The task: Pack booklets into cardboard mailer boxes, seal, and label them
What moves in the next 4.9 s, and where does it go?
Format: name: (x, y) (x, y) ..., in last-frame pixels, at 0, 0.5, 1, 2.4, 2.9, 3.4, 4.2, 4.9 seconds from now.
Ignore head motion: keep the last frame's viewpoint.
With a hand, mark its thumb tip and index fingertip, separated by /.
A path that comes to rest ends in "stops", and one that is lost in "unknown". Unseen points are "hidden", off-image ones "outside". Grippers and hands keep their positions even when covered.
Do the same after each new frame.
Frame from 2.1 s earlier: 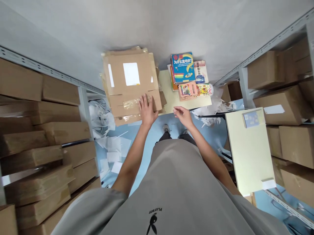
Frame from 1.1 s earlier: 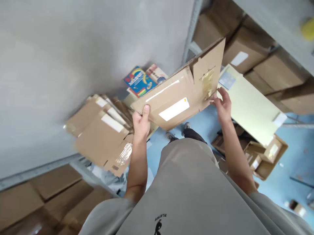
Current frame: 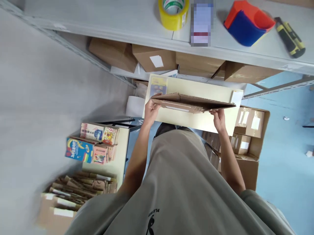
brown cardboard mailer box: (191, 104) (191, 108) (193, 106) (193, 110) (194, 109) (193, 108) (192, 101) (190, 95)
left hand: (162, 104)/(160, 98) (170, 101)/(170, 97) (172, 102)/(175, 100) (180, 108)/(175, 98) (178, 105)/(177, 103) (177, 100)/(178, 99) (179, 93)/(178, 95) (181, 78)/(178, 78)
right hand: (212, 109)/(212, 108) (211, 107)/(206, 106) (215, 106)/(205, 107) (212, 111)/(215, 103) (210, 110)/(209, 110) (213, 107)/(202, 105) (209, 98)/(204, 100) (224, 87)/(221, 83)

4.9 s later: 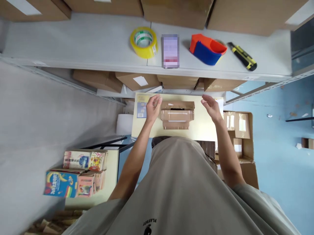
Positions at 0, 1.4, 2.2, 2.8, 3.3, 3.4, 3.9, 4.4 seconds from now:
orange and blue tape dispenser: (208, 50) (181, 113) (181, 118) (174, 115) (170, 120) (171, 120) (163, 118) (164, 122)
left hand: (162, 97)/(160, 96) (178, 123)/(176, 123) (163, 119)/(163, 113) (159, 118)/(160, 114) (155, 116)/(160, 115) (156, 116)/(161, 116) (149, 113)/(154, 114) (150, 118)/(155, 119)
right hand: (201, 101)/(200, 96) (179, 121)/(180, 116) (180, 127)/(181, 119) (172, 127)/(176, 117) (170, 129)/(176, 124) (170, 130)/(176, 125) (162, 127)/(171, 122) (162, 129)/(171, 124)

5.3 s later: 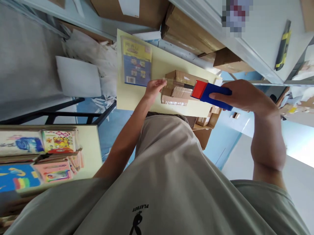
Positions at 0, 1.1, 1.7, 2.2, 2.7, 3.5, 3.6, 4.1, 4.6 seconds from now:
brown cardboard mailer box: (180, 87) (176, 89) (178, 89) (179, 90) (182, 90) (189, 90) (189, 90) (184, 89) (183, 90)
orange and blue tape dispenser: (211, 94) (194, 91) (192, 91) (194, 91) (201, 91) (206, 93) (217, 95) (205, 93) (200, 94)
left hand: (169, 79)/(164, 84) (167, 83)/(165, 81) (180, 93)/(181, 82) (181, 89)/(179, 82) (178, 94)/(177, 83) (176, 82)/(171, 83) (176, 82)/(170, 82) (171, 81)/(164, 79) (169, 81)/(163, 79)
right hand: (208, 95)/(224, 101) (187, 91)/(198, 93) (183, 91)/(195, 91) (186, 91)/(198, 90) (193, 91)/(204, 88) (207, 94)/(210, 92) (216, 95)/(220, 96) (204, 94)/(208, 92) (202, 93)/(203, 95)

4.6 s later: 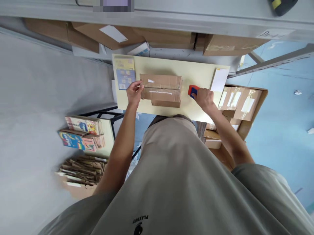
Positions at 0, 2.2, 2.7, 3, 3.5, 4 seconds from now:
brown cardboard mailer box: (161, 89) (161, 79) (165, 89) (163, 87) (163, 82) (165, 81)
orange and blue tape dispenser: (195, 92) outside stops
left hand: (144, 82)/(141, 81) (140, 86)/(143, 90) (147, 100)/(150, 96) (142, 76)/(144, 75) (151, 91)/(148, 86) (161, 90)/(145, 74)
right hand: (191, 91)/(197, 93) (181, 90)/(183, 85) (185, 103)/(182, 100) (183, 83)/(184, 83) (178, 83)/(181, 87) (171, 88)/(190, 77)

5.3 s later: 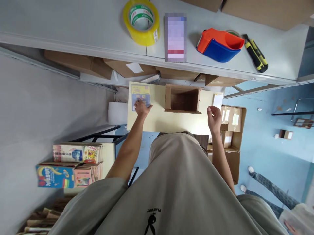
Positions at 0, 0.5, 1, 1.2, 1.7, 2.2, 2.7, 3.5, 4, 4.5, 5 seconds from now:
brown cardboard mailer box: (183, 99) (183, 99) (183, 99) (183, 99) (182, 102) (184, 107) (190, 104) (183, 106) (185, 106) (184, 103) (184, 106)
yellow and blue booklet: (141, 97) (136, 96) (136, 106) (154, 104) (211, 74) (196, 93) (202, 101) (182, 108) (191, 105) (191, 105) hidden
left hand: (151, 105)/(142, 100) (147, 99)/(142, 98) (132, 115)/(134, 115) (148, 115)/(149, 116) (177, 106)/(182, 102) (169, 110)/(171, 104) (173, 109)/(173, 105) (162, 111)/(165, 104) (169, 114)/(171, 104) (175, 106)/(169, 91) (169, 107)/(171, 102)
right hand: (208, 108)/(208, 107) (193, 108)/(194, 106) (153, 108)/(153, 102) (162, 108)/(161, 100) (208, 87)/(204, 78) (200, 97)/(195, 90) (207, 103)/(200, 97) (186, 109)/(180, 105) (199, 115)/(201, 104) (197, 106)/(201, 92) (198, 107)/(195, 103)

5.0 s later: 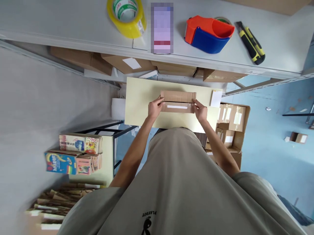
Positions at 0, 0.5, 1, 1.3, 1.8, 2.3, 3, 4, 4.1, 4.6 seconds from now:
orange and blue tape dispenser: (209, 35) (209, 35) (209, 35) (209, 36) (186, 93) (173, 109) (172, 118) (166, 105) (166, 105) (163, 106)
left hand: (163, 103)/(166, 98) (161, 107)/(162, 104) (171, 72)/(178, 63) (182, 60)/(190, 49) (179, 109)/(176, 108) (172, 118)/(169, 118) (161, 110)/(161, 113) (158, 102)/(156, 106) (159, 103)/(157, 106) (162, 103)/(162, 106)
right hand: (193, 104)/(191, 99) (190, 108)/(188, 104) (199, 59)/(204, 46) (204, 34)/(208, 37) (181, 105)/(180, 99) (171, 116)/(172, 112) (171, 122)/(178, 119) (156, 106)/(173, 106) (156, 105)/(171, 103) (151, 106)/(167, 103)

